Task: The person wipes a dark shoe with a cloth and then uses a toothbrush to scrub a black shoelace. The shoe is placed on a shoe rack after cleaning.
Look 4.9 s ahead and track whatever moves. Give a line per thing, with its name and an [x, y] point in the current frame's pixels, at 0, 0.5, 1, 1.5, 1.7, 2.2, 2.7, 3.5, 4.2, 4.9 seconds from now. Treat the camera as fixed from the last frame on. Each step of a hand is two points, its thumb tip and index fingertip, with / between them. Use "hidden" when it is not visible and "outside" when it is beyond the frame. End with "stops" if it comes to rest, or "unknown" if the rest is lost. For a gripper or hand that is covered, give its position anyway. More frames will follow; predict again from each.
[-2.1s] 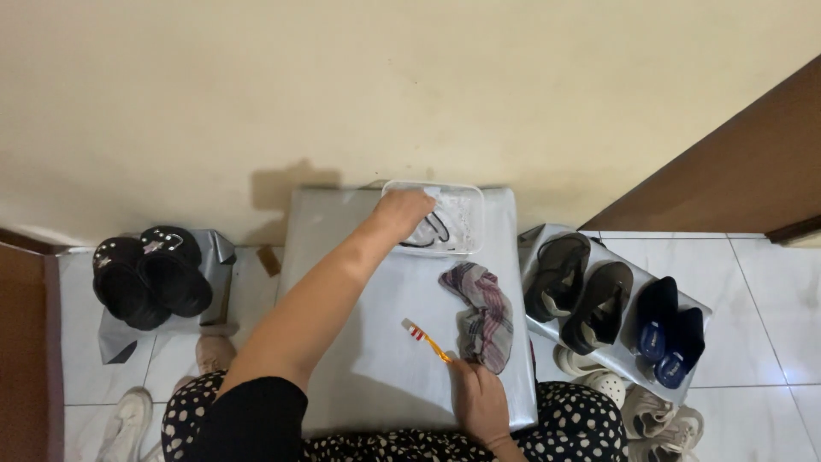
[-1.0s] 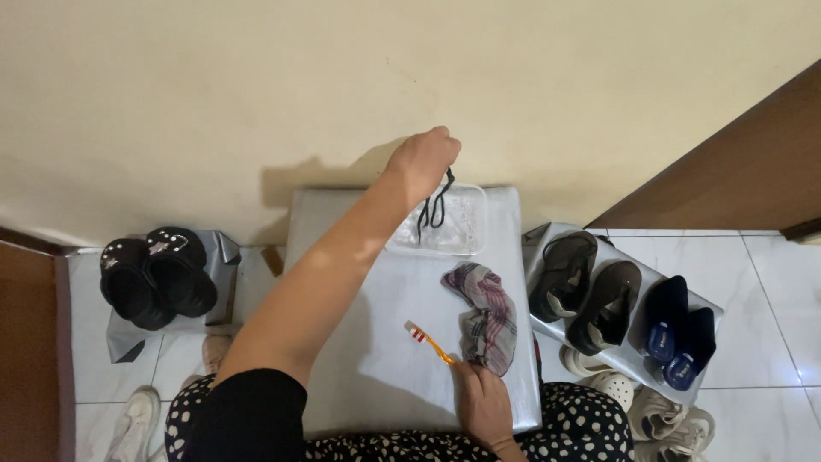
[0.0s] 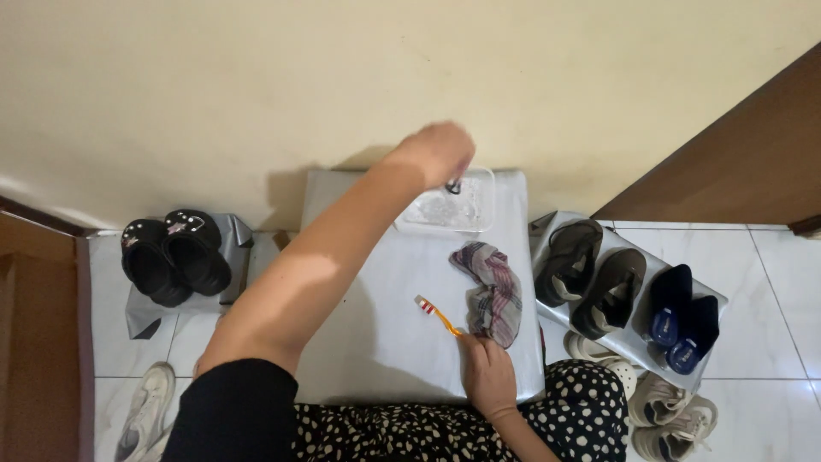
black shoelace: [454, 184] [443, 177] [451, 219] [423, 278] [399, 309] stops
orange toothbrush: [441, 318] [443, 317] [446, 316] [456, 311] [470, 321] [404, 346] [438, 306] [431, 311] [432, 309] [406, 338]
left hand: [447, 174]/[447, 177] [456, 128]/[458, 135] [459, 163]/[467, 168] [405, 297]/[397, 298] [372, 354]/[373, 349] [363, 364]/[361, 362] [364, 360]/[352, 350] stops
right hand: [468, 355]/[466, 334] [469, 353]/[467, 334] [471, 349]/[469, 334] [478, 350]/[470, 329] [483, 356]/[482, 336] [428, 373]/[424, 365] [459, 346]/[453, 325] [445, 357]/[444, 343] [449, 346]/[454, 342] [429, 362]/[421, 345]

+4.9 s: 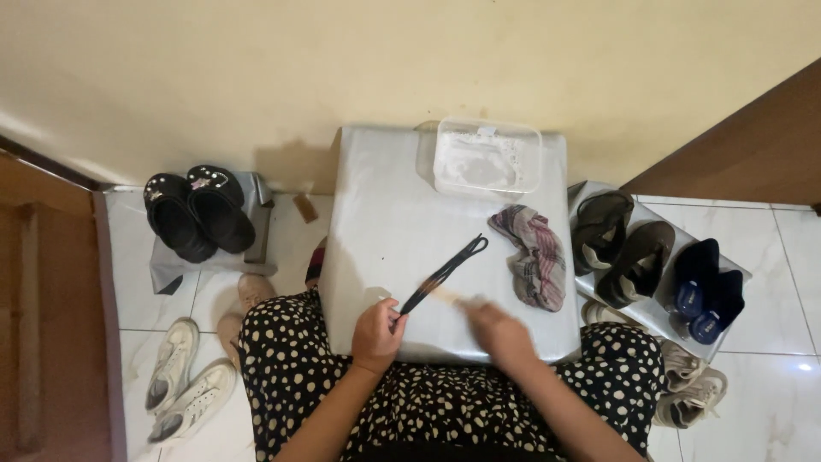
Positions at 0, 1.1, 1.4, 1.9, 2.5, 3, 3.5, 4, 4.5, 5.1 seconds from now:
orange toothbrush: [448, 296] [429, 315] [453, 287] [429, 314] [477, 261] [451, 293] [439, 307] [473, 273] [476, 263] [434, 309]
right hand: [472, 320]/[463, 304] [458, 337]/[451, 333] [469, 313]/[467, 302] [456, 333]/[440, 320] [502, 295]/[490, 281] [473, 322]/[472, 319] [466, 336]/[459, 328] [492, 300]/[487, 287] [495, 298]/[482, 279] [467, 327]/[455, 315]

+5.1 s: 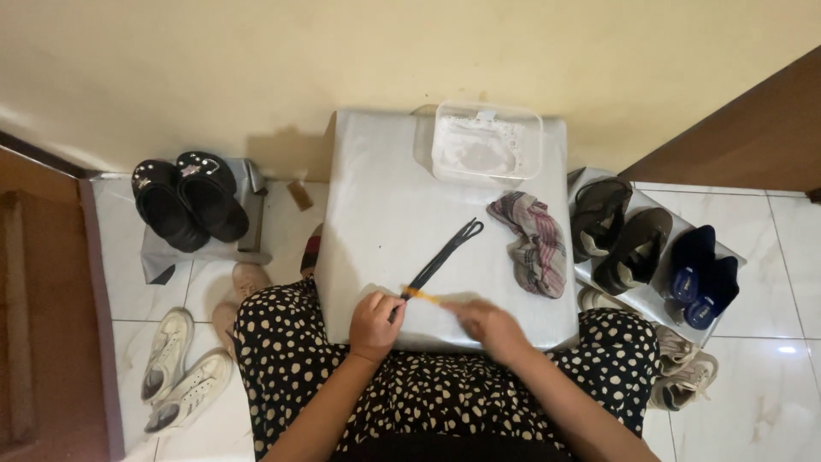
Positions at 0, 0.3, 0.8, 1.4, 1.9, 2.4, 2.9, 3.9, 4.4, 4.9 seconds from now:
orange toothbrush: [430, 299] [461, 270] [428, 299] [475, 253] [448, 286] [431, 301] [474, 269] [460, 274] [431, 292] [467, 266]
right hand: [462, 316]/[450, 305] [483, 298]/[472, 289] [462, 315]/[456, 311] [488, 291]/[484, 276] [476, 318]/[467, 307] [461, 325]/[452, 315] [490, 302]/[488, 292] [485, 308]/[477, 299] [467, 311]/[456, 293] [489, 300]/[487, 291]

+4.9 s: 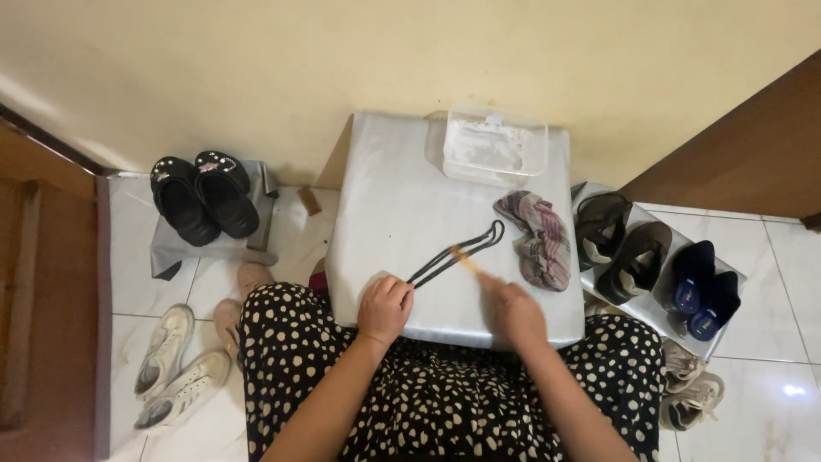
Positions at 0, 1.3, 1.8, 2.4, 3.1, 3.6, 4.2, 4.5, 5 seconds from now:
black shoelace: [455, 255] [458, 250] [455, 252] [450, 247] [439, 233] stops
orange toothbrush: [472, 267] [482, 248] [506, 253] [442, 274] [441, 255] [429, 271] [479, 233] [442, 259] [478, 232]
left hand: [409, 289]/[409, 291] [421, 292]/[418, 289] [406, 284]/[404, 291] [396, 276]/[395, 275] [401, 280]/[398, 279] stops
right hand: [493, 301]/[491, 293] [517, 270]/[499, 256] [540, 272]/[522, 263] [477, 288]/[465, 282] [467, 275]/[463, 266] [461, 285]/[449, 278] [500, 268]/[494, 260] [474, 282]/[466, 278] [493, 262]/[484, 250]

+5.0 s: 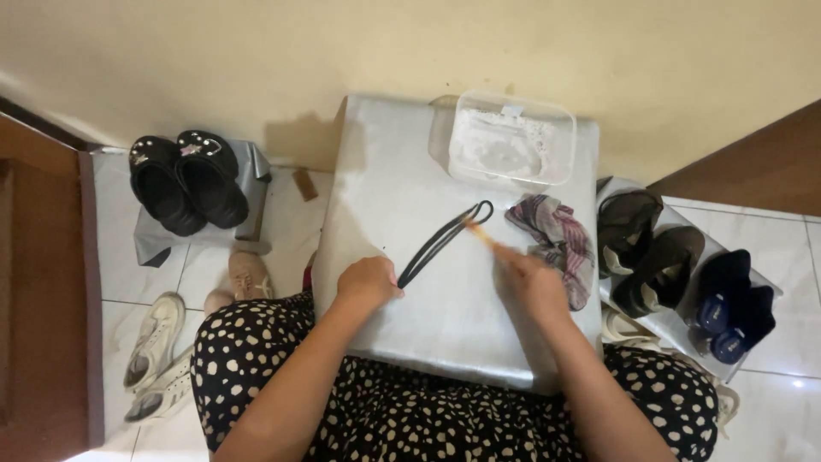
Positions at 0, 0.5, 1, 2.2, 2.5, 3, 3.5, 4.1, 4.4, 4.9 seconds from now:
orange toothbrush: [486, 240] [480, 235] [450, 259] [480, 241] [469, 245] [485, 236] [479, 241] [439, 282] [465, 251] [438, 281]
right hand: [501, 276]/[493, 261] [494, 273]/[487, 262] [478, 288]/[471, 282] [498, 279]/[490, 263] [481, 281]/[478, 275] [498, 274]/[490, 263] [499, 276]/[490, 269] [471, 300]/[457, 291] [492, 285]/[483, 276] [472, 302]/[462, 296]

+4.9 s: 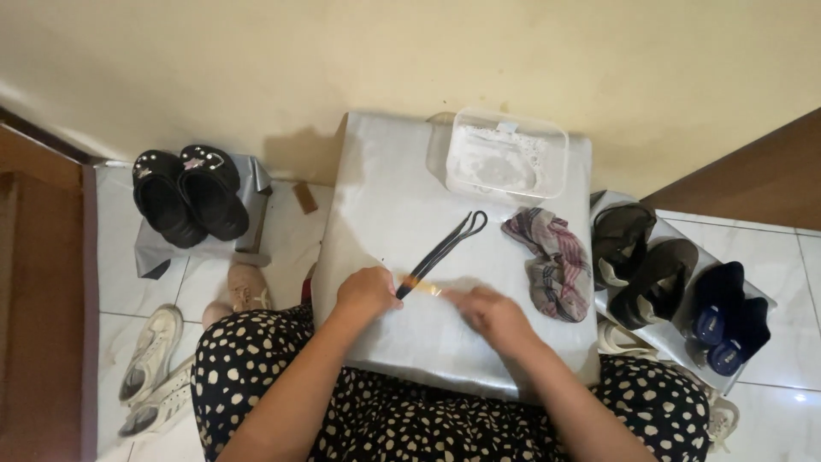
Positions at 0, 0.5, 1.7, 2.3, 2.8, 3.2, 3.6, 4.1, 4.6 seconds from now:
black shoelace: [439, 252] [441, 253] [437, 252] [438, 252] [435, 252] [436, 255] [429, 264] [422, 266] [420, 265]
orange toothbrush: [432, 290] [425, 297] [469, 253] [427, 298] [432, 290] [432, 286] [468, 256] [458, 266] [469, 259]
left hand: [397, 305]/[389, 300] [396, 306]/[389, 301] [396, 305]/[388, 300] [395, 304]/[387, 299] [395, 307]/[386, 301] [391, 308]/[383, 302] [379, 309]/[371, 303] [369, 312]/[359, 302] [369, 313]/[357, 300]
right hand: [466, 311]/[456, 305] [461, 314]/[446, 303] [492, 284]/[480, 277] [467, 312]/[447, 301] [466, 309]/[454, 299] [471, 304]/[461, 292] [499, 288]/[485, 271] [493, 293]/[476, 275] [497, 288]/[483, 271]

